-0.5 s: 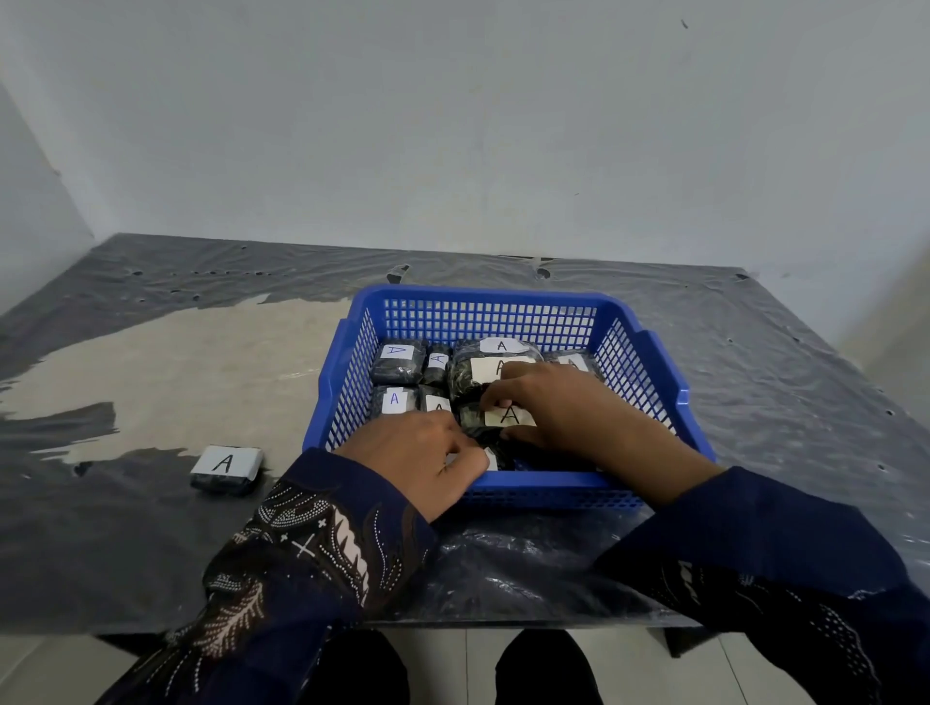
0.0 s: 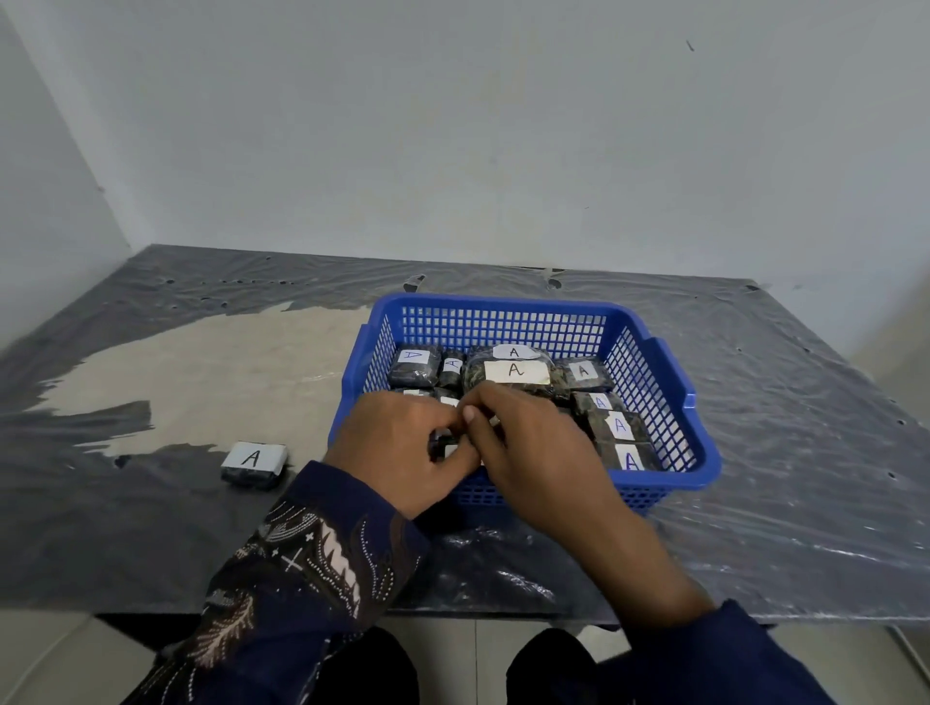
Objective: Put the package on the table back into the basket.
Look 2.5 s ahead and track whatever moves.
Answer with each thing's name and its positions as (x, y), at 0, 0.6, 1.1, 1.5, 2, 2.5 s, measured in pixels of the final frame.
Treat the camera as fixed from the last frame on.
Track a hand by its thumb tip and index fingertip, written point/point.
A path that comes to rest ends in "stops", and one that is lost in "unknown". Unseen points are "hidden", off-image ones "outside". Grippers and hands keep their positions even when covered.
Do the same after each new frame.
small black wrapped package with white A label: (254, 464) (251, 464) (400, 420) (577, 441) (549, 463) (547, 463)
left hand: (475, 429)/(461, 446) (292, 470)/(248, 434) (450, 437)/(392, 375) (544, 495)/(505, 474) (532, 489)/(495, 475) (527, 489)/(496, 474)
right hand: (467, 408)/(467, 422) (389, 445)/(408, 471) (404, 392)/(407, 390) (570, 430)/(564, 413) (555, 458)/(541, 452) (553, 456)/(547, 445)

